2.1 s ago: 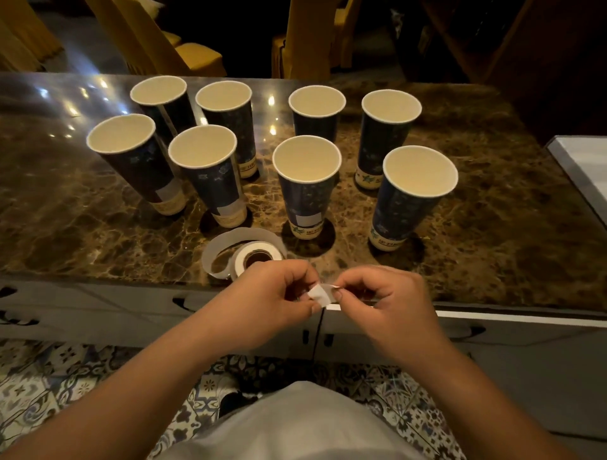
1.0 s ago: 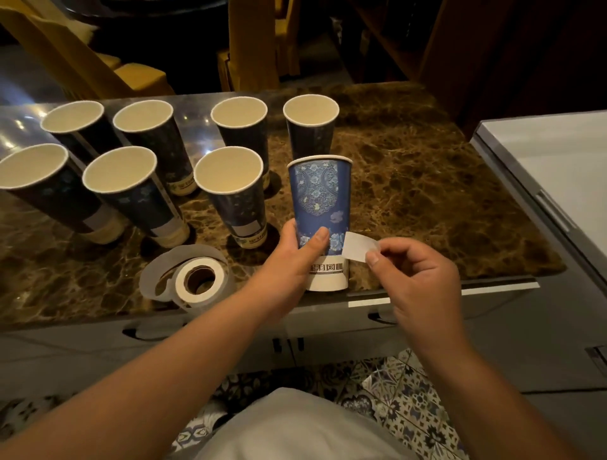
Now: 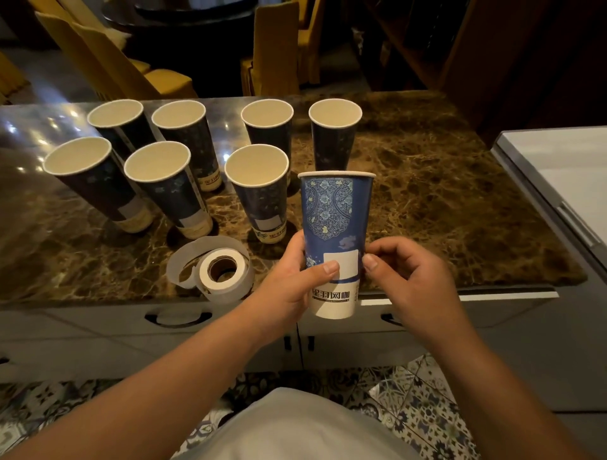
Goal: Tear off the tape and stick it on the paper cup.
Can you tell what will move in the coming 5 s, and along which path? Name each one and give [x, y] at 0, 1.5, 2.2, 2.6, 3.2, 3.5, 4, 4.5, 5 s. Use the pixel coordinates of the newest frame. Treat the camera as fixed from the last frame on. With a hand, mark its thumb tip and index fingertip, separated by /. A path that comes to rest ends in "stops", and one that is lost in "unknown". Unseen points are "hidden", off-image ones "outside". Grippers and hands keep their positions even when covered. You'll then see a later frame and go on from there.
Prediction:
blue paper cup: [335, 241] [338, 194] stops
roll of white label tape: [223, 273] [249, 266] [256, 267] [260, 268] [251, 261] [250, 264] [248, 259] [250, 260] [261, 273]
white tape label: [341, 265] [329, 233] [329, 233] [329, 233] [329, 233] [329, 233] [329, 233] [329, 233] hidden
left hand: [342, 270]/[335, 231] [255, 292]/[255, 279] [194, 272]/[197, 276] [205, 301]/[194, 265] [216, 319]/[225, 290] [236, 295]/[242, 300] [252, 280]/[261, 282] [259, 282]/[269, 280] [225, 268]/[234, 273]
right hand: [361, 260]/[362, 253] [306, 270]/[310, 249] [266, 292]/[255, 276] [270, 289]/[258, 269] [260, 283]/[254, 273] [269, 268]/[280, 285] [258, 276]/[260, 270] [262, 278]/[262, 277] [305, 235]/[300, 244]

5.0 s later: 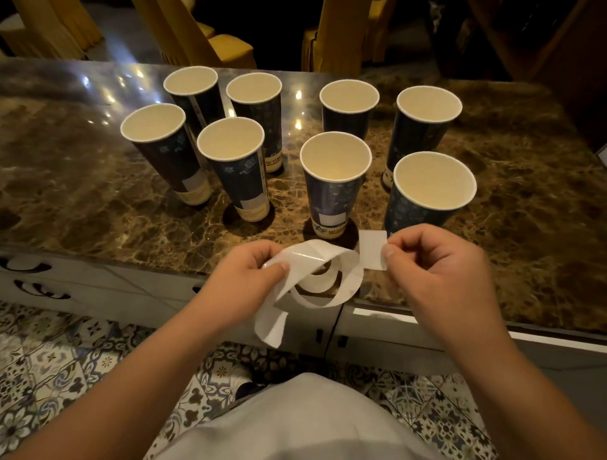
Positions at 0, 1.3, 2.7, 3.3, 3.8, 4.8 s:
blue paper cup: [197, 99] [197, 99] outside [138, 65] [159, 108] outside
roll of white label tape: [320, 273] [308, 266] stops
white tape label: [373, 249] [302, 279] [102, 99] [93, 66] [160, 135] [125, 33]
left hand: [286, 263]/[295, 270] [296, 278]/[297, 285] outside outside/[163, 11] [137, 19]/[198, 53] [103, 14]/outside
right hand: [386, 247]/[380, 258] [310, 277]/[308, 268] [122, 116]/[86, 82] [87, 58]/[113, 64] [132, 117]/[162, 125] [100, 41]/[154, 1]

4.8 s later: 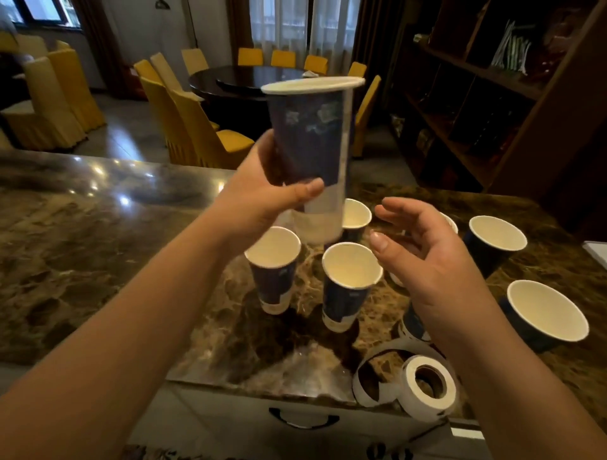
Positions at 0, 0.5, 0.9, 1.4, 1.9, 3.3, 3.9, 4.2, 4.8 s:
blue paper cup: [314, 156] [268, 199] [271, 210] stops
roll of white label tape: [428, 387] [428, 387] [428, 387] [428, 387] [421, 379] [414, 387] [430, 375] [431, 369] [439, 368]
left hand: [329, 197]/[298, 140] [272, 227]/[258, 192] [284, 239]/[270, 213] [300, 327]/[307, 303] [392, 397]/[399, 389] [396, 376]/[387, 343] [400, 385]/[409, 380] [402, 384]/[417, 381] [416, 386]/[432, 385]
right hand: [379, 239]/[381, 194] [359, 284]/[350, 263] [356, 288]/[359, 268] [394, 327]/[389, 312] [407, 398]/[403, 376] [421, 366]/[415, 351] [414, 381]/[410, 370] [411, 385]/[413, 381] [425, 387]/[430, 384]

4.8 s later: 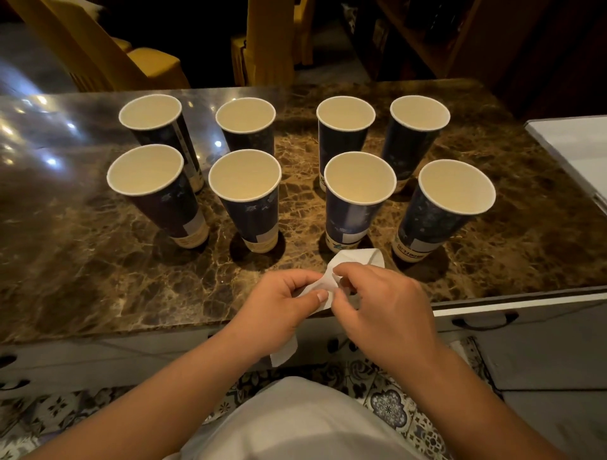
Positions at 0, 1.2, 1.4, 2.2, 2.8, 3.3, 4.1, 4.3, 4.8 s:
blue paper cup: [249, 131] [249, 131] [249, 131] [249, 131] [249, 131] [249, 131] [256, 131] [259, 86] [201, 129]
roll of white label tape: [353, 268] [346, 278] [346, 277] [348, 294] [342, 287] stops
white tape label: hidden hidden hidden [378, 270] [314, 289] [308, 283] [324, 157] [339, 139] [273, 74]
left hand: [327, 290]/[342, 286] [336, 300]/[350, 298] [338, 300]/[354, 299] [303, 281]/[316, 282] [307, 290]/[306, 303] [305, 281]/[314, 290] [254, 135]/[257, 123] [251, 82]/[248, 77] [165, 11]/[174, 12]
right hand: [336, 290]/[340, 285] [339, 299]/[337, 300] [339, 299]/[342, 301] [393, 270]/[385, 281] [332, 299]/[327, 284] [308, 269]/[305, 271] [334, 147]/[326, 133] [350, 135]/[341, 121] [274, 97]/[275, 54]

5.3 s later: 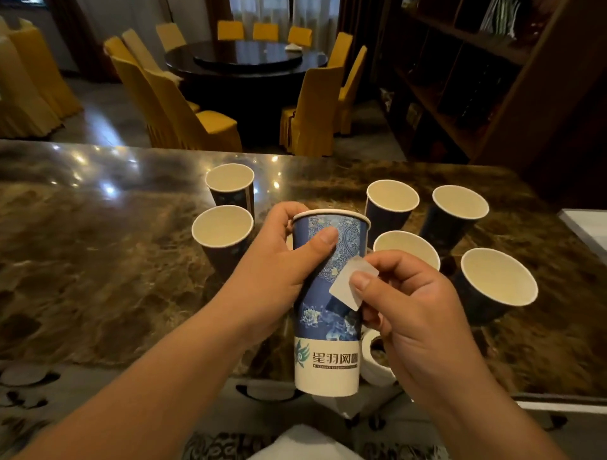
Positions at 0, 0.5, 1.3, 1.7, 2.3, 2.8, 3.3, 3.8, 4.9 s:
blue paper cup: [328, 299] [324, 288] [311, 271] [335, 276] [343, 288] [335, 291] [326, 247] [303, 176] [318, 191]
white tape label: [352, 283] [354, 283] [346, 296] [357, 300] [348, 304] [330, 308] [321, 290] [300, 202] hidden
left hand: [340, 235]/[324, 218] [335, 300]/[327, 244] [344, 306]/[289, 217] [353, 315]/[315, 229] [351, 334]/[339, 257] [344, 342]/[342, 267] [337, 312]/[323, 226] [299, 300]/[311, 261] [273, 366]/[282, 324]
right hand: [354, 278]/[347, 270] [357, 289]/[362, 269] [356, 297]/[347, 290] [370, 285]/[371, 285] [356, 301]/[369, 258] [334, 321]/[354, 251] [325, 223]/[315, 127] [294, 172]/[304, 130] [307, 187]/[317, 135]

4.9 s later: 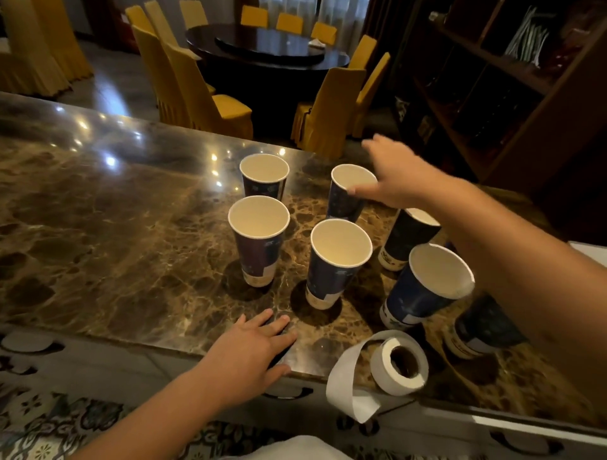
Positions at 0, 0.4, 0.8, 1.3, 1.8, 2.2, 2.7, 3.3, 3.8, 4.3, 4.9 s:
blue paper cup: [406, 239] [406, 239] [406, 239] [406, 239] [406, 239] [406, 239] [406, 239] [406, 239] [406, 239] [406, 239] [425, 223]
roll of white label tape: [399, 366] [400, 365] [394, 364] [378, 361] [387, 365] [390, 352] [388, 350] [401, 361] stops
white tape label: hidden hidden hidden hidden hidden hidden hidden [435, 356] [454, 396] [507, 420] [560, 304]
left hand: [292, 363]/[302, 322] [366, 357]/[357, 322] [356, 332]/[360, 347] [333, 359]/[339, 340] [349, 363]/[359, 365] [363, 358]/[376, 364] [377, 363]/[388, 368] [362, 338]/[362, 316] [449, 396]/[439, 414] [505, 408]/[491, 423] [431, 220]/[438, 206]
right hand: [347, 189]/[362, 138] [413, 353]/[410, 332] [394, 401]/[393, 383] [394, 393]/[384, 364] [386, 369]/[381, 354] [366, 366]/[371, 365] [380, 365]/[380, 374] [456, 361]/[443, 354] [489, 407]/[482, 377] [509, 408]/[514, 409] [571, 300]/[580, 303]

